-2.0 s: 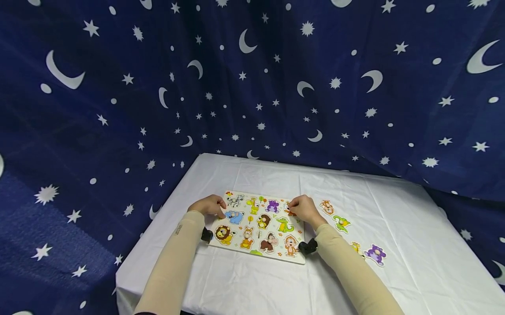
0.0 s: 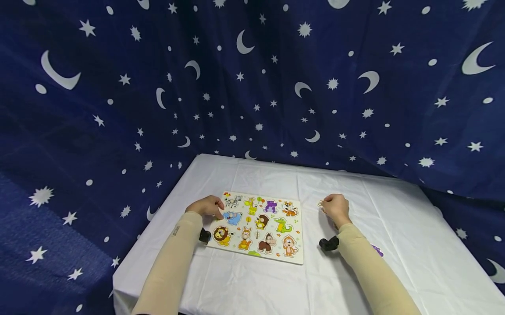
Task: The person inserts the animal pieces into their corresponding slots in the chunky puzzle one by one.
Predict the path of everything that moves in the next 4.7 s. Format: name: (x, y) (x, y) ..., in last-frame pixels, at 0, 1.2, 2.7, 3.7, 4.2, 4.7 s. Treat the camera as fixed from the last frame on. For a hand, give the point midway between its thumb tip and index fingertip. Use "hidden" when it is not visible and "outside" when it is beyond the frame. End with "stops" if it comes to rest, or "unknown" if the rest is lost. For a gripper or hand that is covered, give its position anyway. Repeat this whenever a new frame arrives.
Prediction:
orange monkey puzzle piece: (323, 206) (324, 207) (321, 206) (316, 210) (314, 213) (313, 215)
right hand: (332, 205) (334, 206) (329, 208) (324, 210) (322, 212) (321, 214)

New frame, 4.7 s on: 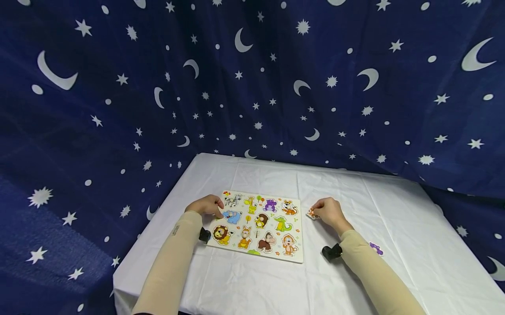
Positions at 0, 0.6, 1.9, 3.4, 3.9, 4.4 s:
orange monkey puzzle piece: (312, 214) (310, 217) (305, 227) (295, 242) (291, 244) (289, 245)
right hand: (321, 213) (317, 216) (312, 229) (302, 242) (298, 245) (294, 248)

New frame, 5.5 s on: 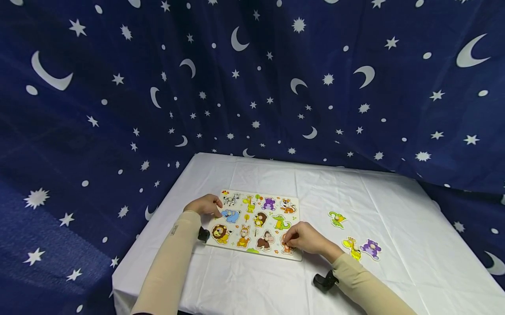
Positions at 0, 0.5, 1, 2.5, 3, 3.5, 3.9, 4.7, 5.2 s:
green crocodile puzzle piece: (337, 219) (337, 219) (337, 219) (335, 218) (335, 219) (335, 221) (331, 223) (330, 224) (327, 224)
right hand: (292, 247) (294, 246) (309, 236) (343, 222) (344, 223) (341, 225) (339, 225) (339, 226) (334, 226)

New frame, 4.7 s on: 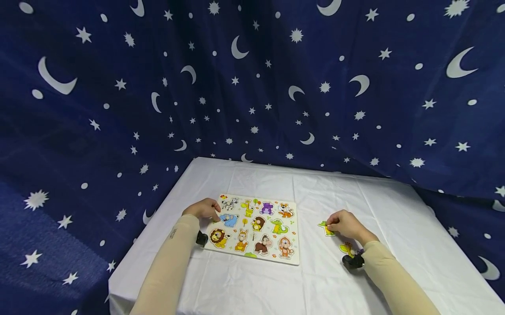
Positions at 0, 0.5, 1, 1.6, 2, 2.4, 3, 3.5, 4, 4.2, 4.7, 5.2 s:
green crocodile puzzle piece: (327, 227) (324, 228) (317, 227) (312, 226) (308, 225) (301, 226) (295, 226) (291, 226) (285, 226) (283, 227) stops
right hand: (335, 230) (331, 230) (325, 228) (319, 226) (313, 226) (308, 226) (301, 225) (296, 227) (291, 227) (289, 228) (288, 230) (285, 230)

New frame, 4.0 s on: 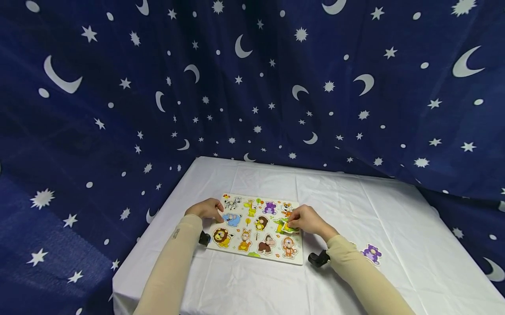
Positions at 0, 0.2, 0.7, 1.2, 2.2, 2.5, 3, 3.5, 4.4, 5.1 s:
right hand: (295, 227) (293, 228) (291, 230) (288, 229) (287, 229) (286, 229) (295, 228) (309, 232) (342, 245) (360, 254)

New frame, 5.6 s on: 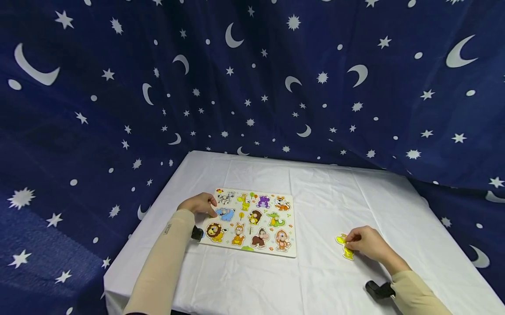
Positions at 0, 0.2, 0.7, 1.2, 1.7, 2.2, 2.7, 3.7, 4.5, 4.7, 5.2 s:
yellow giraffe puzzle piece: (346, 247) (346, 247) (346, 247) (341, 245) (328, 237) (310, 226) (277, 212) (243, 203) stops
right hand: (355, 249) (356, 250) (355, 249) (350, 247) (336, 239) (317, 226) (285, 210) (249, 204) (288, 201) (308, 207) (344, 224)

